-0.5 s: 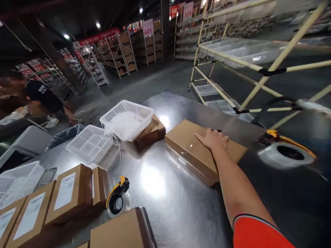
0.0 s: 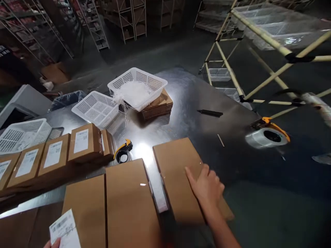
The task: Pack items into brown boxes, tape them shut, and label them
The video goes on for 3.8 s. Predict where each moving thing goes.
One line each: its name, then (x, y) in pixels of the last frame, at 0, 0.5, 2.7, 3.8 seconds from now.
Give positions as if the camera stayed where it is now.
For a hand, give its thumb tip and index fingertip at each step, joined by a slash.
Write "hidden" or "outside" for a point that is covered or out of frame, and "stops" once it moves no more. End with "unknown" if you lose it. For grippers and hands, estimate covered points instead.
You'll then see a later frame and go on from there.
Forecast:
brown cardboard box: (187, 178) (179, 181) (171, 170) (171, 170)
right hand: (188, 166)/(205, 163) (174, 168)/(192, 169) outside outside

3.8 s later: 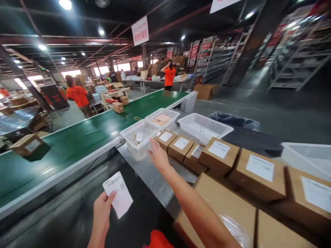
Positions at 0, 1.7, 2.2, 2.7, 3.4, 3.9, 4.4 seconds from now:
strip of shipping labels: (118, 194) hidden hidden hidden (121, 210) outside hidden
rubber band: (138, 118) hidden (113, 129) hidden hidden hidden hidden
left hand: (117, 192)/(115, 190) (107, 156)/(105, 161) (112, 130)/(112, 131) (133, 132)/(135, 133) (152, 175)/(160, 179) outside unknown

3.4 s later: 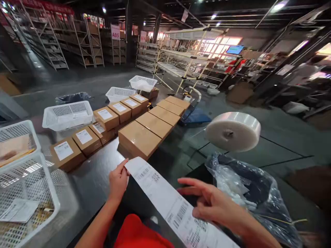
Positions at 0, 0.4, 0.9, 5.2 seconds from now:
strip of shipping labels: (168, 203) (206, 175) (238, 154) (134, 212)
left hand: (127, 168)/(129, 161) (191, 142)/(177, 131) (226, 158)/(228, 155) (121, 216)/(129, 218)
right hand: (195, 212)/(178, 181) (236, 211)/(228, 211) (255, 137)/(241, 140) (133, 212)/(122, 206)

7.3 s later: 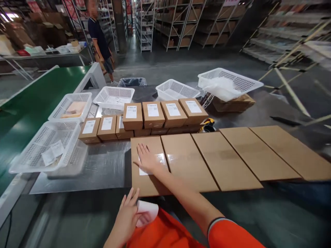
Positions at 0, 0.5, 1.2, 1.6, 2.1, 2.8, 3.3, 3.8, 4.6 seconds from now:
strip of shipping labels: (146, 212) (167, 198) (232, 212) (201, 214) (191, 204) (291, 215) (261, 196) (258, 213) outside
white shipping label: (153, 164) (146, 164) stops
left hand: (136, 213)/(144, 213) (166, 191)/(149, 170) (221, 194)/(215, 208) (209, 222)/(203, 225) (197, 216)/(192, 216) (282, 197)/(261, 190) (264, 192)/(254, 195) (281, 236)/(264, 232) unknown
right hand: (134, 160)/(137, 146) (180, 205)/(174, 185) (220, 186)/(219, 191) (181, 147)/(177, 142) (177, 177)/(171, 161) (270, 189)/(268, 189) (216, 148)/(214, 150) (213, 162)/(204, 149) (327, 193)/(314, 189)

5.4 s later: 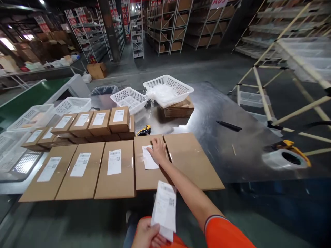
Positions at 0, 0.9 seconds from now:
strip of shipping labels: (164, 209) (153, 226)
left hand: (159, 220)/(162, 230) (145, 242)/(152, 240)

